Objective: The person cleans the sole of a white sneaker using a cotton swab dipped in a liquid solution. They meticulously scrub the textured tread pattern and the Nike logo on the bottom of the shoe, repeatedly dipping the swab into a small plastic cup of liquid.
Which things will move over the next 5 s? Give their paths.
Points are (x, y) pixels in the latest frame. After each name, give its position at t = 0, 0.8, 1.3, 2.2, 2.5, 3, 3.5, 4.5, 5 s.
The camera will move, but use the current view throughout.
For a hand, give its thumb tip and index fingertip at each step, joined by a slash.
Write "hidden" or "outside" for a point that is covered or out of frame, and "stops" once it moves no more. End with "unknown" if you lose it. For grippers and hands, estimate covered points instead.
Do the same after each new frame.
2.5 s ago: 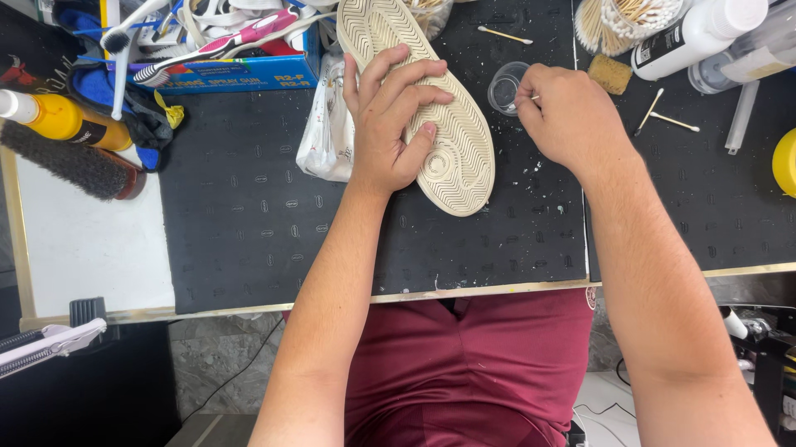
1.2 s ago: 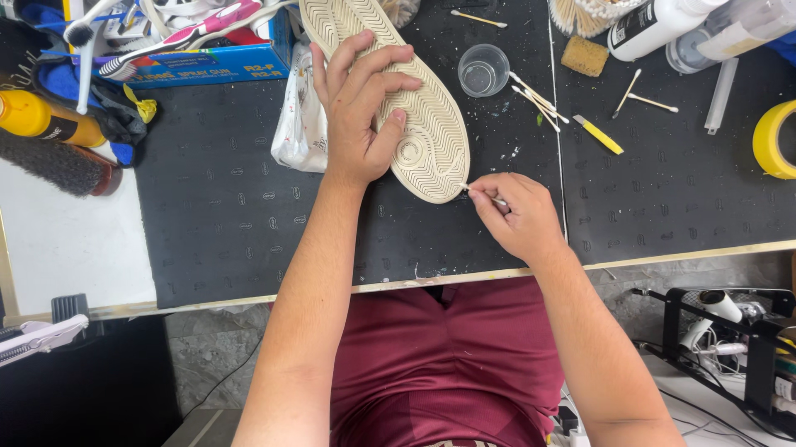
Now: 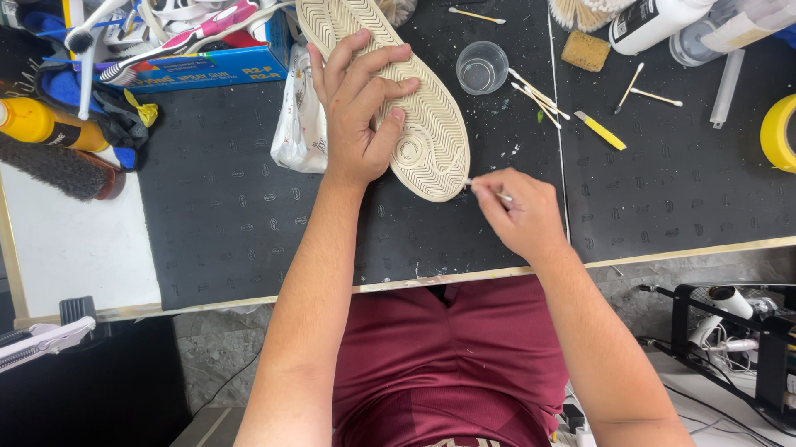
white sneaker: (384, 89) (383, 89) (383, 89) (379, 88) (378, 85) (391, 90) (365, 84) (312, 171) (309, 171)
cotton swab: (490, 190) (485, 191) (487, 196) (505, 113) (513, 82) (533, 179) (546, 162) (452, 143) (452, 154)
left hand: (405, 112)/(415, 94) (404, 111)/(416, 94) (401, 114)/(415, 96) (399, 111)/(411, 91) (396, 111)/(410, 90) (375, 114)/(422, 83) (353, 101)/(434, 63) (340, 217)/(311, 119) (341, 218)/(309, 116)
right hand: (477, 188)/(480, 185) (475, 193)/(478, 189) (475, 192)/(479, 189) (506, 66)/(506, 69) (509, 84)/(516, 81) (530, 170)/(526, 167) (544, 154)/(541, 151) (441, 140)/(440, 136) (445, 153)/(440, 151)

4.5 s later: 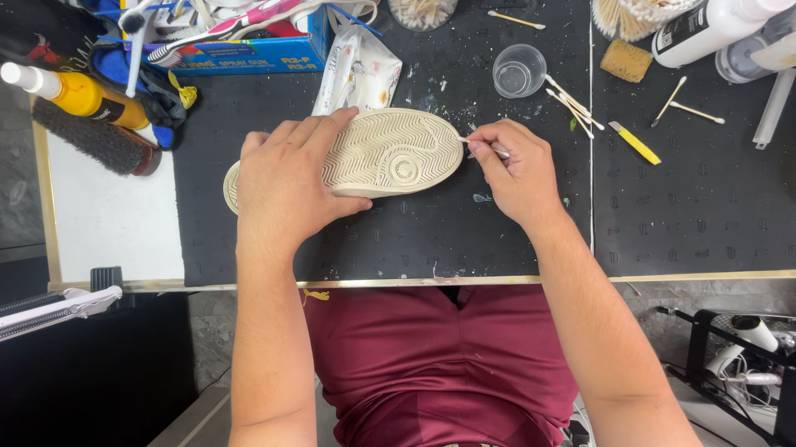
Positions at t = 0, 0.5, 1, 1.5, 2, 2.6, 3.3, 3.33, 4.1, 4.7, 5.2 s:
cotton swab: (485, 148) (484, 159) (504, 139) (527, 62) (488, 142) (478, 153) (477, 166) (479, 161) (556, 76) (553, 64) (488, 125)
right hand: (475, 143)/(473, 140) (476, 157)/(472, 155) (494, 134)/(497, 130) (512, 61)/(520, 63) (479, 136)/(477, 133) (468, 150)/(471, 150) (465, 159)/(467, 157) (466, 158)/(469, 156) (548, 82)/(554, 84) (548, 68)/(553, 74) (475, 124)/(473, 121)

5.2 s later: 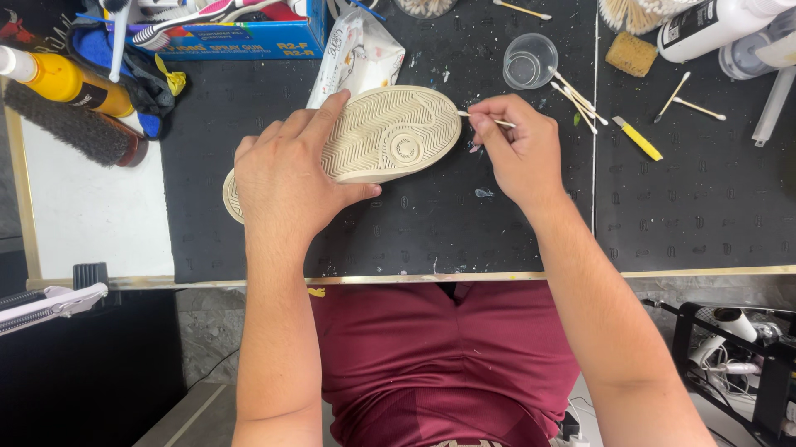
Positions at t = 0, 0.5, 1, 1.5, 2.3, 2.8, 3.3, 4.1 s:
cotton swab: (486, 119) (484, 128) (464, 170) (468, 166) stops
right hand: (473, 118)/(471, 115) (474, 125)/(472, 122) (454, 160)/(458, 155) (456, 156)/(460, 155) (465, 157)/(469, 155) (462, 157)/(464, 157) stops

